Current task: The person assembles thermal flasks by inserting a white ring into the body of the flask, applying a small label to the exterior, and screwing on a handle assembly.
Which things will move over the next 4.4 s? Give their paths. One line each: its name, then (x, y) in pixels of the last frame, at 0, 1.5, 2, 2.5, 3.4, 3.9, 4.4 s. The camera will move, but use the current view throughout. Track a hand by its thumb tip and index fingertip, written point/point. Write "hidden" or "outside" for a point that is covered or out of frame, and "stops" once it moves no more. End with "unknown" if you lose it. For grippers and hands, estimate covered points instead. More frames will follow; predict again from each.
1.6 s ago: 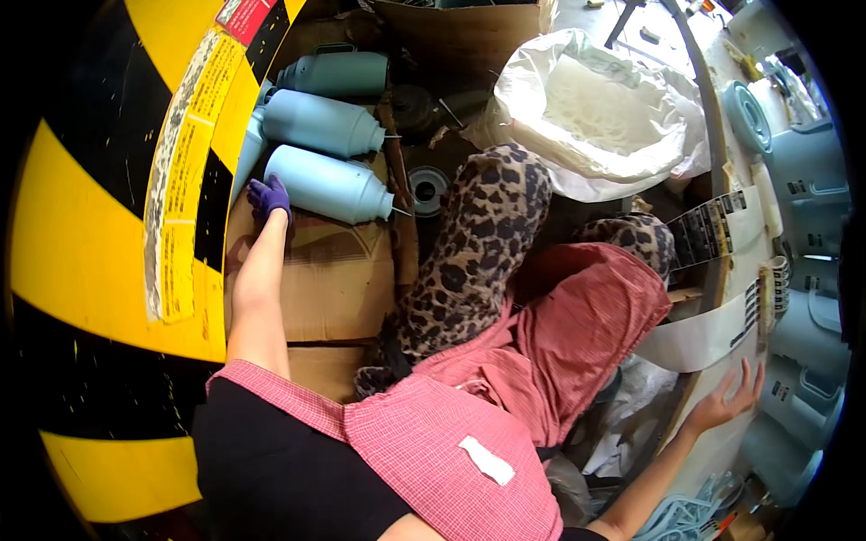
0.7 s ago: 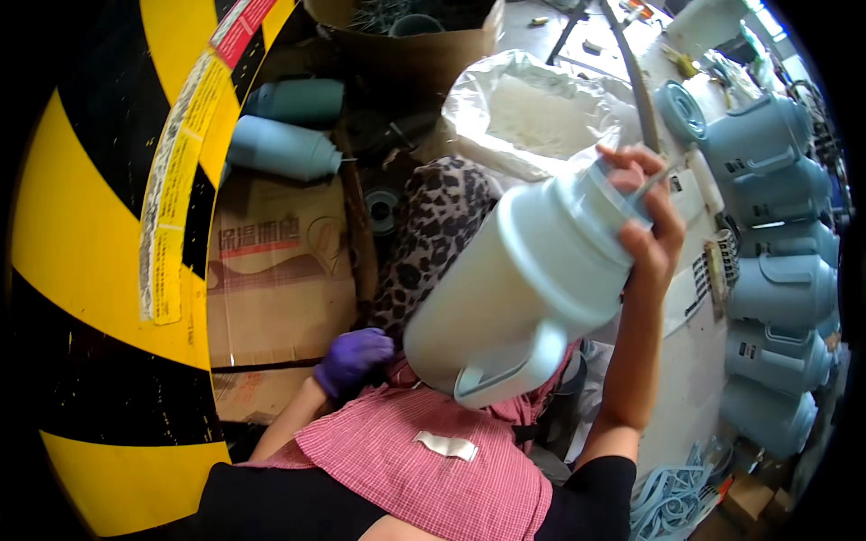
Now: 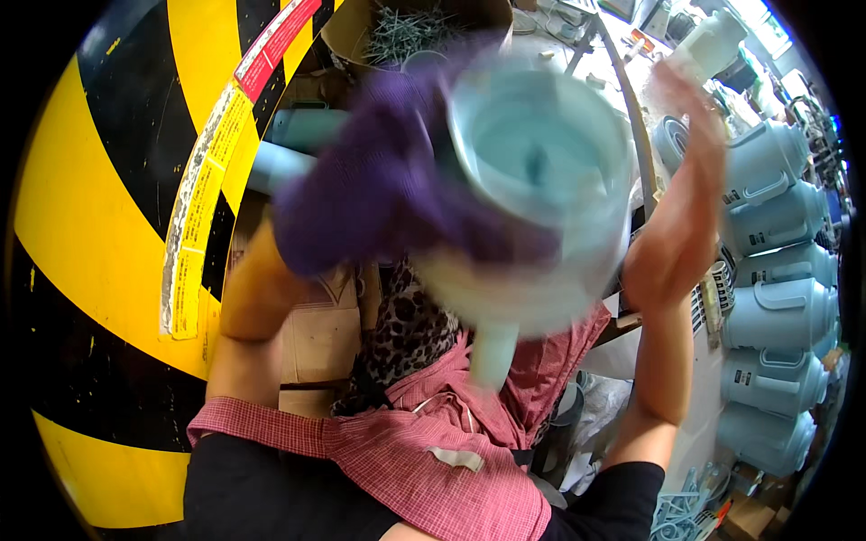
light blue thermal flask body: (521, 203) (514, 303) (514, 303) (528, 299) (526, 311) (489, 279) (482, 311)
white ring: hidden (558, 188) (553, 352) (535, 307) (529, 314) hidden hidden
left hand: (535, 240)/(536, 110) (524, 253)/(530, 176) (528, 318)/(534, 312) (534, 364)/(520, 292) (519, 358)/(517, 319) (506, 143)/(509, 152) (527, 198)/(520, 193)
right hand: (652, 226)/(644, 120) (592, 190)/(596, 171) (568, 389)/(573, 326) (554, 305)/(558, 286) (539, 337)/(548, 328) (674, 215)/(682, 212) (667, 228)/(672, 225)

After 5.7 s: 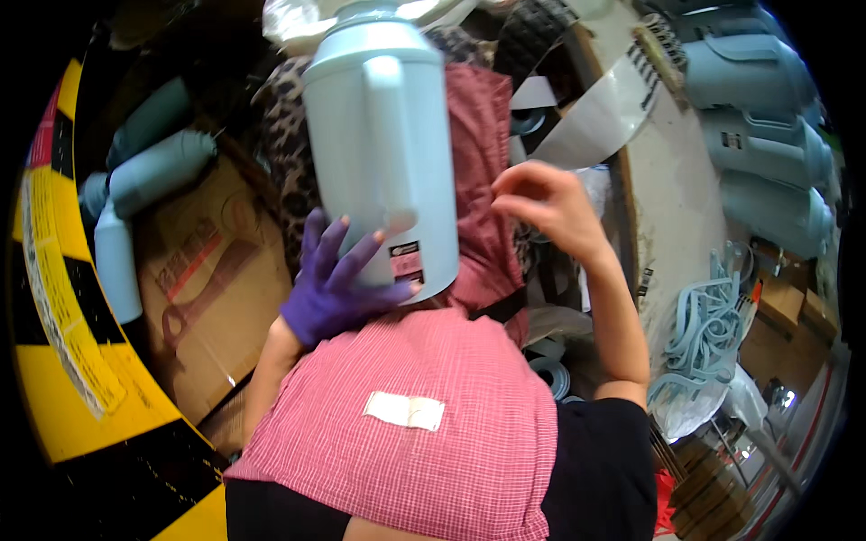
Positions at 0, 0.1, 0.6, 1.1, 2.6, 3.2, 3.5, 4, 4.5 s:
light blue thermal flask body: (382, 162) (385, 153) (373, 162) (387, 156) (385, 137) (389, 140) (389, 143) (397, 150) (353, 181)
black and pink rectangular label: (406, 262) (411, 261) (452, 276) hidden hidden hidden hidden hidden hidden
narrow black brand label: hidden hidden (642, 97) (620, 122) (407, 89) (402, 86) (399, 88) (389, 101) (267, 170)
left hand: (397, 289)/(414, 280) (369, 264)/(376, 243) (292, 25)/(301, 28) outside (363, 75)/(340, 79) (378, 82)/(351, 91) (375, 87)/(340, 96) (360, 29)/outside (280, 36)/(309, 1)
right hand: (504, 207)/(503, 192) (616, 136)/(607, 130) (643, 94)/(647, 85) (621, 126)/(625, 124) (435, 84)/(440, 86) (420, 83)/(431, 81) (418, 91)/(435, 88) (430, 96)/(438, 52) (580, 371)/(585, 368)

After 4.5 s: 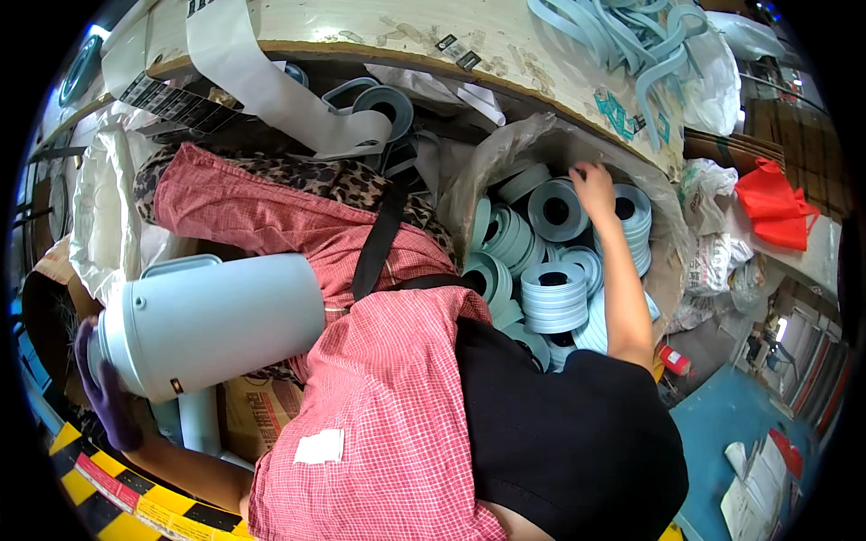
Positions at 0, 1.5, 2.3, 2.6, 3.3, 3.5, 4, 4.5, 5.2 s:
light blue thermal flask body: (210, 325) (158, 351) (192, 326) (193, 337) (180, 413) (178, 411) (269, 373) (266, 350) (189, 313)
narrow black brand label: (176, 385) hidden (186, 401) (188, 412) hidden hidden hidden hidden hidden
light blue carrying handle: hidden hidden hidden outside hidden (29, 288) (94, 420) (113, 409) hidden
light blue round base cap: hidden (244, 132) (304, 280) (293, 275) hidden hidden hidden hidden hidden
left hand: (101, 364)/(90, 325) (177, 531)/(142, 531) (94, 421)/(69, 381) (101, 437)/(80, 400) (254, 450)/(139, 488) (241, 448)/(133, 479) (177, 444)/(148, 398) (200, 410)/(177, 400) (113, 438)/(83, 406)
right hand: (570, 169)/(573, 161) (241, 112)/(255, 164) outside outside unknown

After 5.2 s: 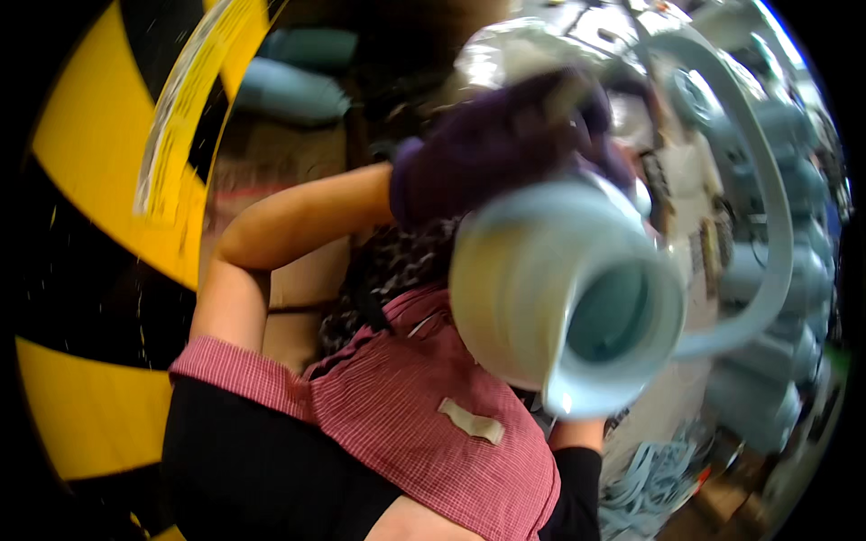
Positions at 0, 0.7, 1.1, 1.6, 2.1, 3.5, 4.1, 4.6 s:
light blue thermal flask body: (562, 291) (732, 419) (735, 413) stops
light blue thermal flask body: (291, 92) (291, 92) (291, 92) (291, 92) (281, 122) (374, 178) stops
light blue thermal flask body: (231, 100) (231, 100) (231, 100) (231, 100) (231, 100) outside (390, 57) (547, 210)
light blue carrying handle: (724, 88) (747, 406) (753, 387) stops
left hand: (562, 161)/(603, 130) (462, 248)/(461, 243) (360, 166)/(367, 148) (357, 129)/(343, 123) (295, 191)/(299, 199) outside (316, 58)/outside (542, 265)/(572, 180)
right hand: (649, 289)/(657, 244) (703, 442)/(704, 447) (600, 276)/(613, 258) (552, 259)/(548, 241) (557, 244)/(551, 229) (516, 12)/outside (553, 88)/(555, 92) (597, 88)/(598, 104)

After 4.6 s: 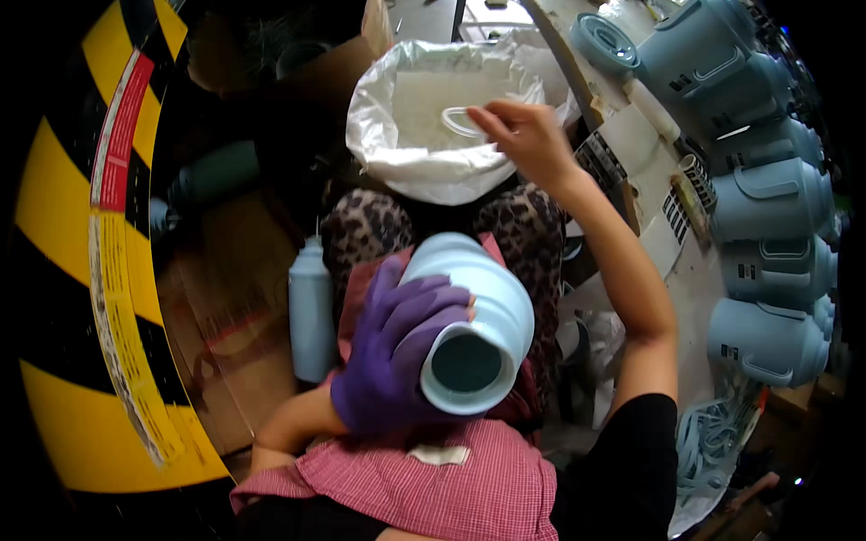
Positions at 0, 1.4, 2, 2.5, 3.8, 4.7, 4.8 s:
light blue thermal flask body: (467, 311) (477, 331) (396, 332) (428, 270) (447, 269) stops
white ring: (464, 122) (477, 315) hidden hidden hidden hidden hidden
black and pink rectangular label: hidden hidden hidden hidden (618, 169) (468, 358) (466, 361)
left hand: (475, 385)/(461, 311) (473, 337)/(450, 294) (401, 415)/(353, 378) (407, 138)/(411, 141) (427, 130)/(426, 114) (447, 372)/(467, 367) (445, 374)/(465, 372)
right hand: (471, 115)/(484, 126) (499, 324)/(509, 319) (607, 244)/(591, 233) (590, 180)/(602, 172) (616, 168)/(618, 167) (493, 342)/(514, 306) (518, 335)/(535, 295)

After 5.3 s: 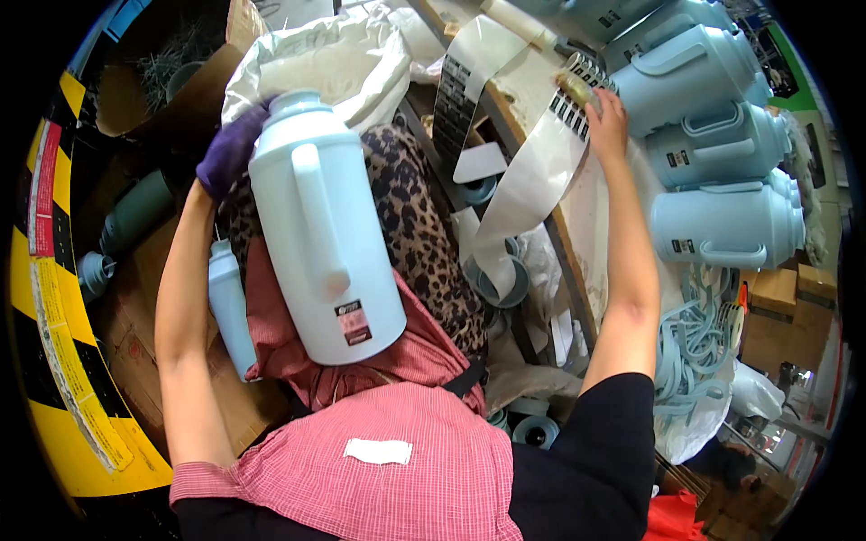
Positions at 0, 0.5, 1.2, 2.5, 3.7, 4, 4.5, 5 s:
light blue thermal flask body: (325, 233) (329, 244) (329, 244) (329, 244) (336, 245) (331, 242) (338, 244) (331, 248)
narrow black brand label: hidden hidden hidden (551, 127) (315, 188) (322, 193) (322, 188) (310, 188)
white backing strip of narrow labels: (541, 169) (533, 186) (528, 185) (520, 191) stops
yellowish wrapped roll: (579, 92) (564, 109) (585, 100) stops
left hand: (264, 115)/(280, 103) (424, 144)/(436, 124) (321, 57)/(320, 40) (197, 252)/(211, 234) (286, 185)/(274, 195) (276, 189)/(272, 170) (301, 189)/(284, 194) (277, 182)/(252, 166)
right hand: (588, 103)/(594, 88) (563, 125)/(573, 103) (542, 127)/(545, 113) (545, 117)/(549, 111) (335, 181)/(342, 180) (345, 192)/(352, 188) (334, 185)/(343, 184) (342, 166)/(360, 142)

